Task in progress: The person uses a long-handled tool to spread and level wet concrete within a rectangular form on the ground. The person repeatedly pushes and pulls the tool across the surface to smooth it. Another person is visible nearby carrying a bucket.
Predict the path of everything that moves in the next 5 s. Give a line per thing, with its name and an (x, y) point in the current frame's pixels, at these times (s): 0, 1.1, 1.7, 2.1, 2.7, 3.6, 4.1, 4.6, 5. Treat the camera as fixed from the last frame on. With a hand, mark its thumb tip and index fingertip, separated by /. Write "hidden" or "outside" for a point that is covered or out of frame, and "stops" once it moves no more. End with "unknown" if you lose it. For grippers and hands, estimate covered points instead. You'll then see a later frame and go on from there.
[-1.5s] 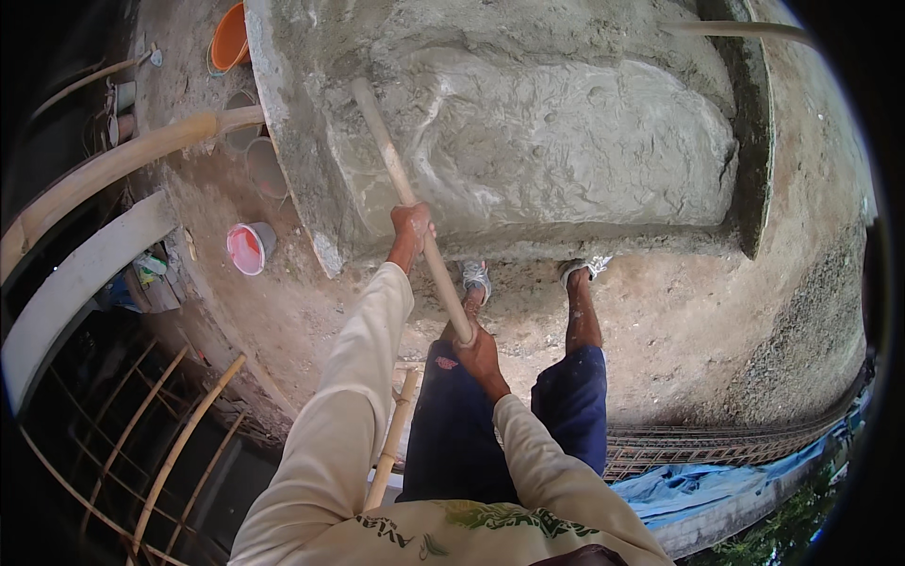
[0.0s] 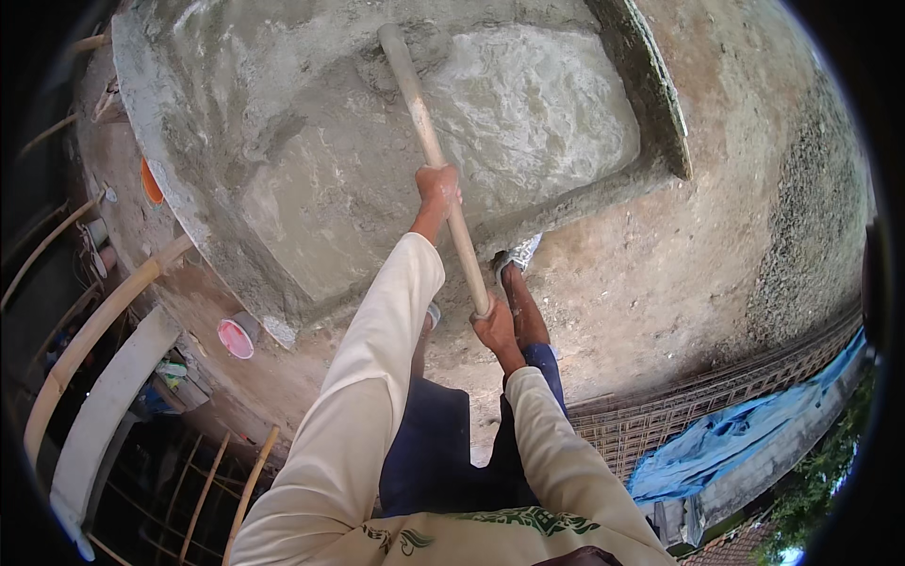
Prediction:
hoe with cement-coated wooden handle: (424, 129) (368, 259) (331, 227) (284, 240) (339, 256) (421, 190) (395, 253) (373, 231) (380, 238)
left hand: (454, 171)/(448, 176) (399, 290)/(396, 297) (374, 256)/(372, 262) (323, 256)/(322, 263) (383, 270)/(381, 276) (452, 233)/(446, 238) (428, 288)/(420, 288) (406, 247)/(403, 253) (425, 263)/(422, 269)
right hand: (476, 315)/(479, 298) (444, 398)/(446, 393) (424, 365)/(429, 359) (396, 357)/(399, 347) (453, 371)/(456, 365) (470, 390)/(476, 383) (437, 440)/(443, 432) (468, 379)/(467, 366) (465, 408)/(468, 398)

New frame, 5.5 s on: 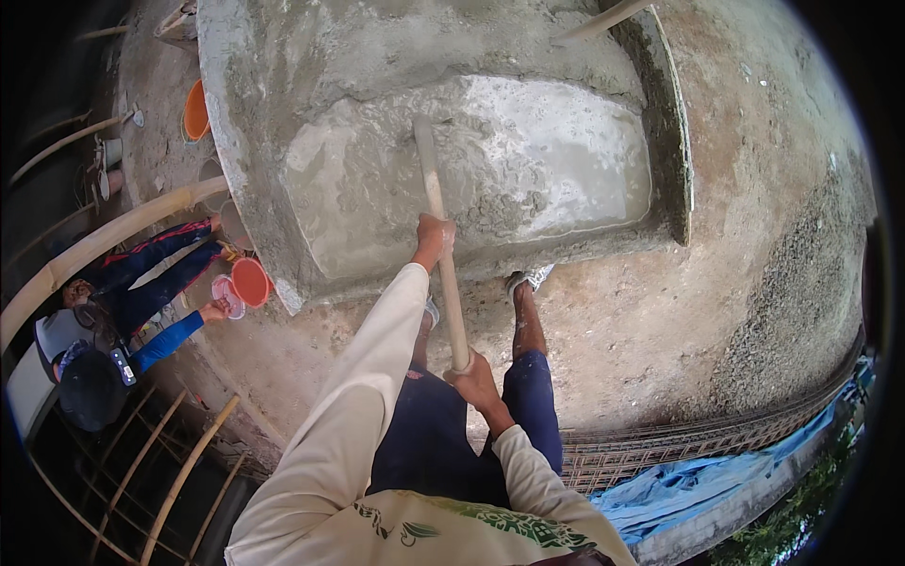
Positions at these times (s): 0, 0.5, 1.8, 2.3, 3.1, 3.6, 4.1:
hoe with cement-coated wooden handle: (434, 191) (454, 215) (473, 237) (640, 220) (646, 207) (601, 204) (584, 168)
left hand: (460, 223)/(457, 227) (474, 244)/(468, 246) (504, 274)/(497, 277) (667, 286)/(659, 278) (658, 253)/(653, 251) (619, 258)/(611, 253) (575, 202)/(558, 190)
right hand: (458, 370)/(463, 360) (470, 390)/(480, 380) (515, 413)/(528, 406) (601, 395)/(614, 383) (596, 380)/(605, 374) (556, 391)/(569, 382) (540, 326)/(549, 315)

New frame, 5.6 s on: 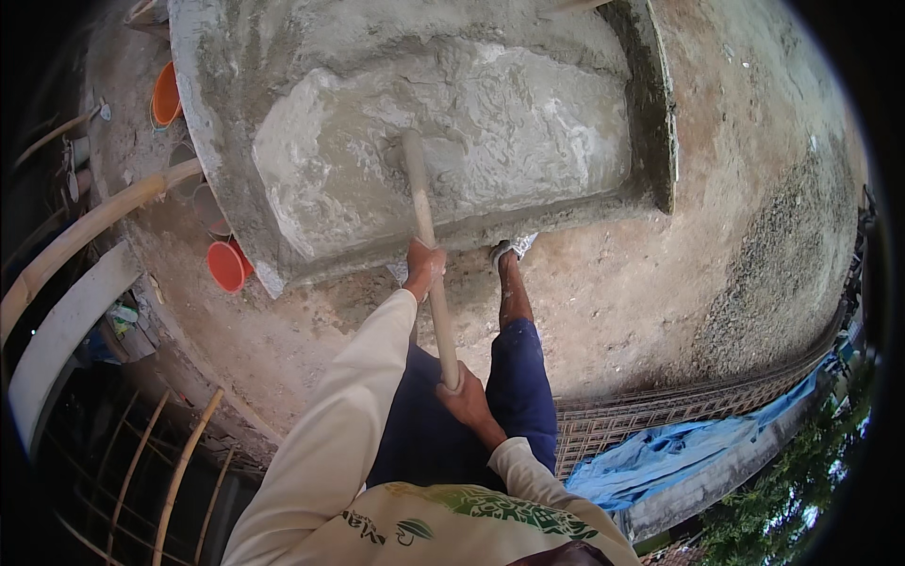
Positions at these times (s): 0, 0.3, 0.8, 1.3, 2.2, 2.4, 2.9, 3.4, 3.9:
hoe with cement-coated wooden handle: (423, 214) (453, 239) (400, 232) (343, 201) (381, 149) (394, 72) (451, 130) (487, 146) (328, 95)
left hand: (443, 247)/(431, 246) (499, 268)/(493, 273) (431, 230)/(426, 235) (384, 213)/(381, 217) (418, 187)/(412, 192) (430, 110)/(424, 116) (490, 175)/(481, 178) (498, 196)/(488, 194) (366, 136)/(352, 137)
right hand: (443, 385)/(450, 374) (551, 406)/(555, 390) (490, 348)/(492, 333) (461, 330)/(463, 311) (446, 315)/(452, 304) (456, 251)/(463, 236) (493, 307)/(501, 297) (472, 327)/(478, 315) (385, 273)/(392, 253)

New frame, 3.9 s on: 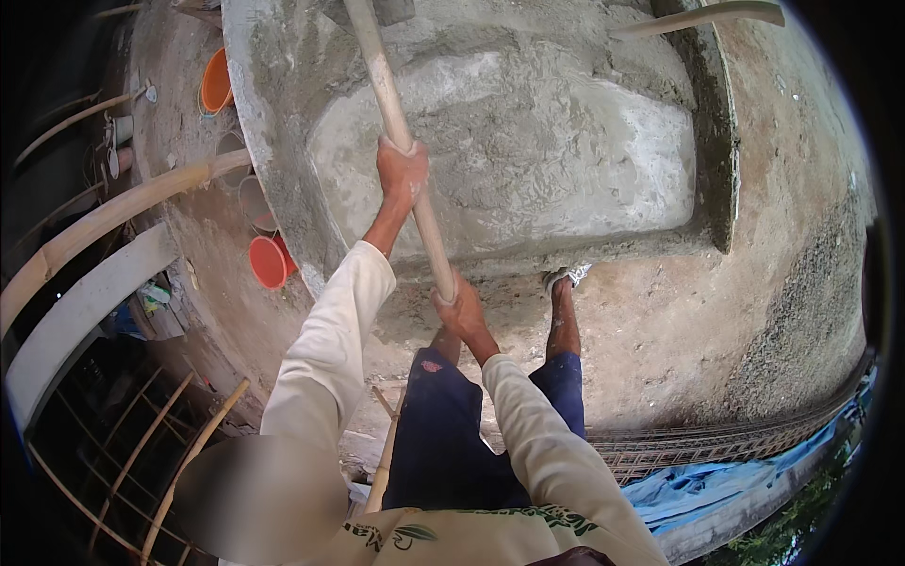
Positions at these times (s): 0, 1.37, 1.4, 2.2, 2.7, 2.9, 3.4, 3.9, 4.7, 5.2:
hoe with cement-coated wooden handle: (389, 99) (343, 215) (336, 199) (491, 163) (588, 188) (649, 162) (723, 220) (760, 205) (743, 194) (739, 186)
hoe with pale curved wooden handle: (686, 20) (686, 20) (686, 20) (686, 20) (686, 20) (686, 20) (681, 20) (691, 84) (624, 53) (599, 14)
left hand: (427, 147)/(412, 146) (385, 251)/(380, 251) (378, 234)/(374, 237) (521, 216)/(516, 221) (607, 250)/(593, 243) (655, 171)/(635, 174) outside/(681, 11) (690, 135)/(683, 131) (622, 123)/(613, 117) (595, 78)/(584, 77)
right hand: (440, 293)/(448, 273) (430, 365)/(434, 350) (431, 353)/(435, 337) (536, 356)/(546, 348) (560, 371)/(567, 367) (610, 356)/(616, 349) (715, 347)/(728, 315) (766, 279)/(773, 245) (760, 278)/(769, 244) (757, 276)/(766, 240)

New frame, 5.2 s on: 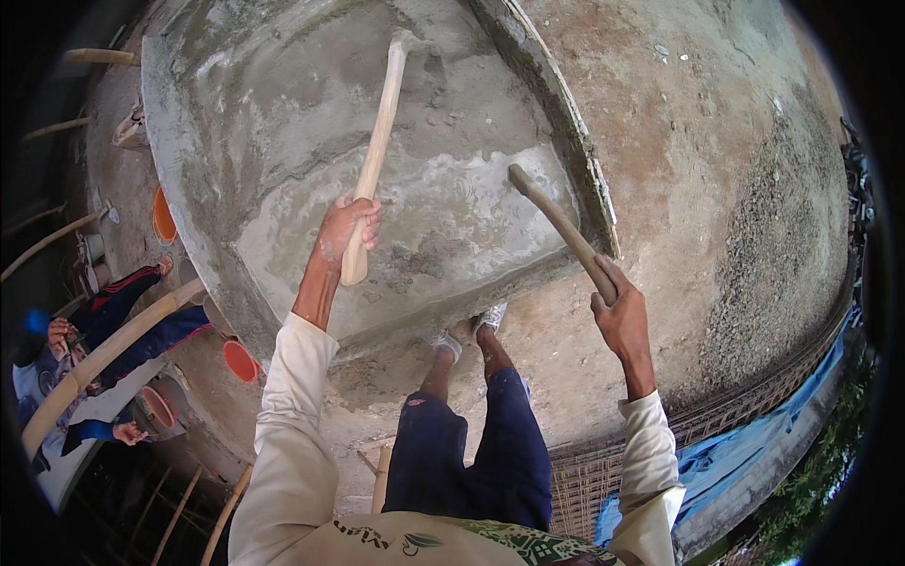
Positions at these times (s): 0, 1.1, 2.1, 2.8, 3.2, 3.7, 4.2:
hoe with cement-coated wooden handle: (557, 218) (530, 228) (454, 156) (515, 145) (507, 207) (448, 281) (419, 239)
hoe with pale curved wooden handle: (382, 130) (277, 50) (252, 57) stops
left hand: (380, 198)/(376, 198) (258, 34)/(241, 27) (468, 191)/(465, 195) (527, 182)/(522, 186) (529, 247)/(519, 249) (461, 315)/(450, 314) (436, 270)/(429, 271)
right hand: (600, 294)/(605, 256) (564, 311)/(568, 273) (485, 323)/(492, 309) (520, 312)/(528, 298) (524, 377)/(531, 365) (456, 431)/(464, 417) (421, 389)/(430, 379)

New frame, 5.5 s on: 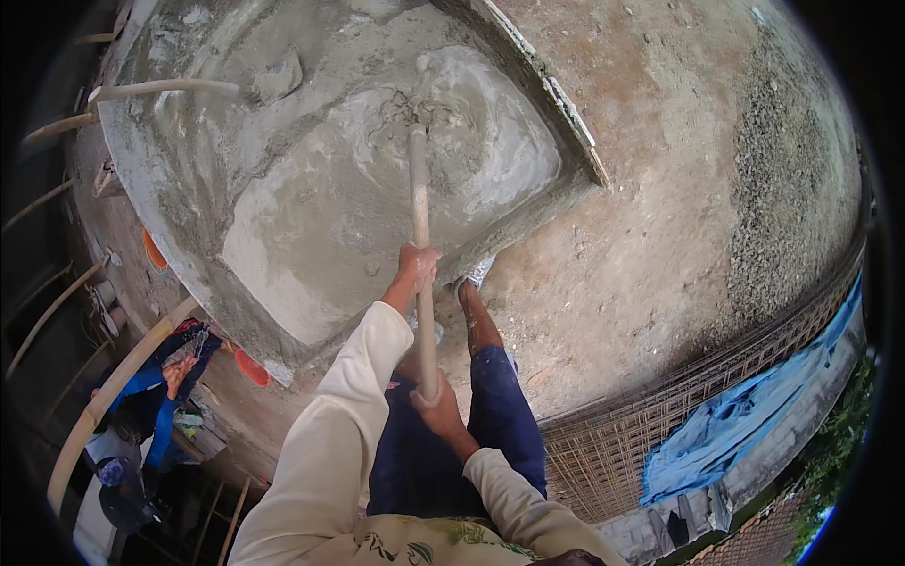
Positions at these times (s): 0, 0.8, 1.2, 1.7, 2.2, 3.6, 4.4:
hoe with cement-coated wooden handle: (420, 212) (418, 256) (336, 300) (262, 207) (293, 199) (342, 278) (304, 270)
left hand: (444, 251)/(437, 254) (426, 291)/(419, 287) (359, 331)/(354, 325) (296, 222)/(291, 225) (338, 224)/(331, 229) (371, 315)/(365, 310) (342, 290)/(339, 291)
right hand: (419, 388)/(428, 373) (371, 409)/(380, 398) (360, 447)/(366, 439) (333, 329)/(338, 316) (402, 331)/(404, 317) (403, 420)/(409, 411) (407, 381)/(407, 369)

